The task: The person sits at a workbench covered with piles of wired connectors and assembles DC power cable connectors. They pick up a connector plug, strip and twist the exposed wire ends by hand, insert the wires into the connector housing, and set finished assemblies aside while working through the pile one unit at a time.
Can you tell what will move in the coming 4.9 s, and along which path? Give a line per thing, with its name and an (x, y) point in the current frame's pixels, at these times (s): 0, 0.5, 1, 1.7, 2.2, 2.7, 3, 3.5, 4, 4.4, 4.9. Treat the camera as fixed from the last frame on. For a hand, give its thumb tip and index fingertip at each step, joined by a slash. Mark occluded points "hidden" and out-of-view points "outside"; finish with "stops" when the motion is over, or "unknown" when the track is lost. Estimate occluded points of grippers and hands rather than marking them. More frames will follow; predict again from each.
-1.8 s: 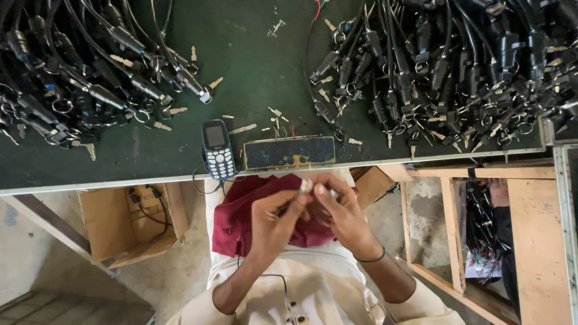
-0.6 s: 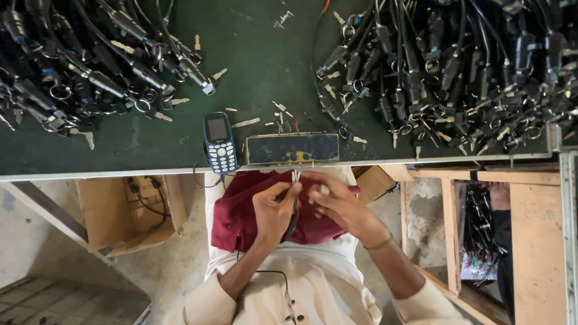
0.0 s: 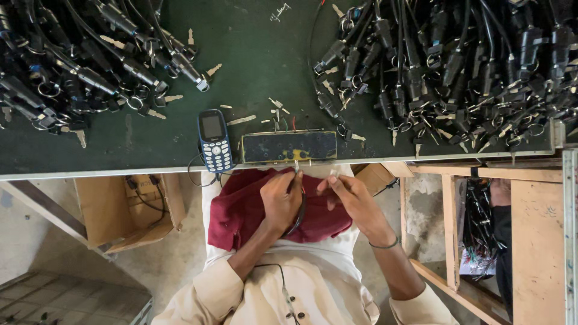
black ignition switch with cable and keys: (299, 215) (295, 216) (294, 216) (288, 212) (290, 213) (289, 213) (289, 212) (286, 212) (283, 213) stops
left hand: (302, 171)/(296, 180) (298, 174)/(298, 170) (298, 173)/(297, 168) (292, 168)/(290, 168) (288, 174)/(285, 178) (286, 172)/(284, 174) (287, 172)/(284, 174) (279, 173)/(276, 177) (280, 170)/(277, 178) (281, 172)/(278, 179) (282, 163)/(288, 176)
right hand: (331, 178)/(321, 190) (303, 169)/(303, 186) (303, 168)/(302, 186) (296, 170)/(297, 177) (297, 168)/(293, 171) (297, 169)/(293, 170) (297, 169)/(294, 171) (296, 169)/(294, 173) (297, 169)/(294, 172) (297, 169)/(294, 171) (309, 198)/(297, 192)

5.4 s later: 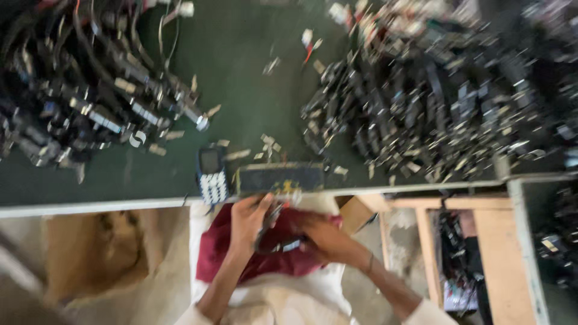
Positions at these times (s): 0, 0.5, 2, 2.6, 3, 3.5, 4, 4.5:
black ignition switch with cable and keys: (284, 245) (305, 233) (304, 231) (344, 292) (334, 268) (216, 88) stops
black ignition switch with cable and keys: (313, 143) (313, 143) (313, 143) (313, 143) (313, 143) (313, 143) (340, 117) (299, 214)
left hand: (272, 192)/(278, 198) (299, 243)/(308, 216) (312, 244)/(309, 221) (337, 304)/(346, 277) (316, 270)/(335, 232) (171, 128)/(154, 87) (274, 203)/(272, 170) (294, 208)/(305, 217)
right hand: (298, 247)/(294, 233) (316, 234)/(312, 231) (335, 217)/(323, 202) (386, 246)/(355, 227) (392, 208)/(380, 187) (326, 128)/(327, 125) (336, 123)/(330, 121) (331, 199)/(310, 197)

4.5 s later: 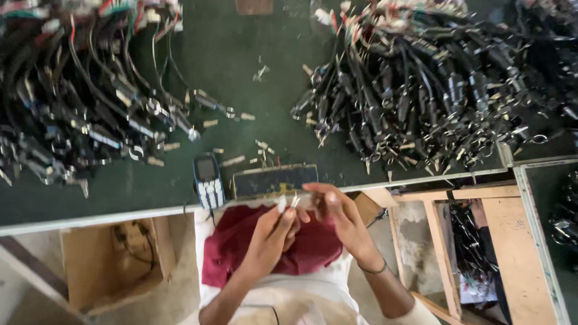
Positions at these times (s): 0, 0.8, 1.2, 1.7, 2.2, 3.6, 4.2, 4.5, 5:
black ignition switch with cable and keys: (298, 217) (286, 230) (294, 240) (293, 236) (297, 234) (295, 236) (289, 240) (289, 242) (286, 235)
left hand: (291, 211)/(303, 220) (287, 215)/(298, 221) (298, 229)/(303, 227) (301, 232)/(304, 236) (297, 229)/(302, 235) (298, 232)/(303, 230) (288, 210)/(287, 222) (286, 205)/(287, 216) (287, 206)/(287, 205)
right hand: (328, 199)/(308, 199) (324, 218)/(320, 210) (305, 213)/(301, 217) (308, 215)/(304, 219) (297, 217)/(299, 221) (306, 221)/(303, 222) (317, 210)/(308, 211) (317, 208)/(309, 210) (300, 207)/(296, 216)

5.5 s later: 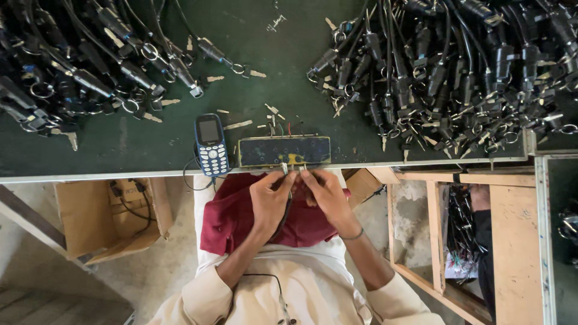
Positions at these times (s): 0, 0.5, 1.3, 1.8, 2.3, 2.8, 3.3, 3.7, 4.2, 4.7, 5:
black ignition switch with cable and keys: (287, 209) (290, 212) (283, 212) (285, 214) (282, 205) (274, 198) (308, 216) (316, 208) (316, 202) (315, 204) (312, 200)
left hand: (293, 172)/(294, 175) (283, 175)/(284, 180) (286, 173)/(283, 175) (278, 178)/(272, 185) (275, 169)/(277, 178) (276, 161)/(285, 168) (301, 225)/(316, 205) (312, 219)/(310, 206) (315, 213)/(311, 199) (323, 218)/(320, 195) (320, 214)/(316, 191)
right hand: (303, 170)/(294, 180) (294, 172)/(293, 179) (293, 172)/(292, 178) (293, 172)/(291, 175) (305, 197)/(287, 193) (275, 213)/(265, 195) (315, 214)/(310, 215) (335, 215)/(331, 206) (374, 191)/(367, 185) (357, 162)/(354, 150) (340, 183)/(345, 157)

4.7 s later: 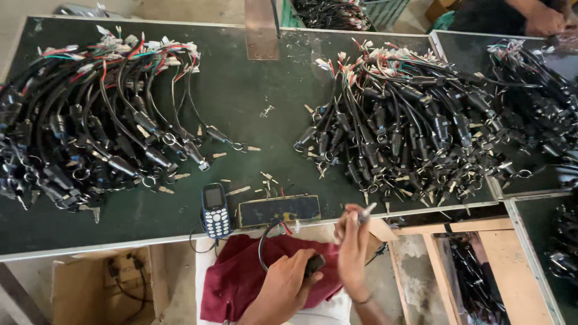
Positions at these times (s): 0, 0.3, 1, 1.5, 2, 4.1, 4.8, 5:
black ignition switch with cable and keys: (312, 265) (310, 259) (304, 258) (307, 261) (314, 271) (195, 154) stops
black ignition switch with cable and keys: hidden hidden hidden hidden hidden (278, 237) (307, 263) (295, 253)
left hand: (320, 276)/(315, 253) (317, 272)/(311, 249) (311, 269)/(307, 249) (308, 273)/(305, 259) (313, 289)/(323, 265) (286, 222)/(297, 214) (311, 261)/(314, 268) (295, 252)/(301, 261)
right hand: (346, 219)/(342, 210) (333, 240)/(334, 216) (335, 251)/(329, 222) (324, 265)/(319, 230) (328, 260)/(311, 243) (278, 262)/(278, 252) (321, 237)/(319, 231) (310, 236)/(294, 227)

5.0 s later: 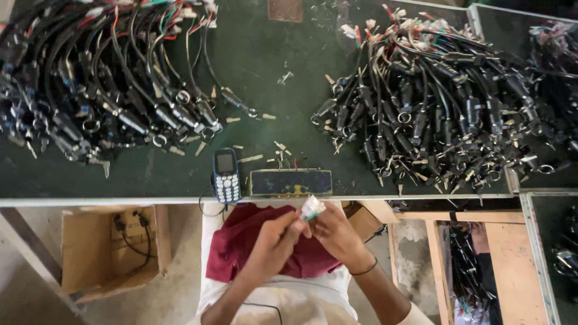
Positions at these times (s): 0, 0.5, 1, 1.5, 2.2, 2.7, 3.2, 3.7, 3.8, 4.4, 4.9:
black ignition switch with cable and keys: (303, 226) (295, 228) (305, 241) (289, 229) (292, 240) (299, 235) (297, 239) (300, 237) (300, 238) (297, 243) (300, 238)
left hand: (303, 225)/(307, 234) (297, 218)/(305, 221) (309, 233)/(311, 238) (291, 220)/(298, 222) (295, 222)/(300, 234) (299, 226)/(307, 237) (300, 229)/(301, 234) (303, 232)/(304, 237) (301, 232)/(304, 238) (297, 238)/(299, 240) (302, 233)/(304, 236)
right hand: (318, 210)/(303, 200) (328, 225)/(324, 216) (332, 215)/(331, 217) (324, 214)/(315, 205) (314, 215)/(316, 213) (311, 215)/(309, 209) (305, 216)/(304, 224) (311, 223)/(311, 229) (310, 226)/(311, 230) (303, 224)/(301, 230) (315, 224)/(312, 227)

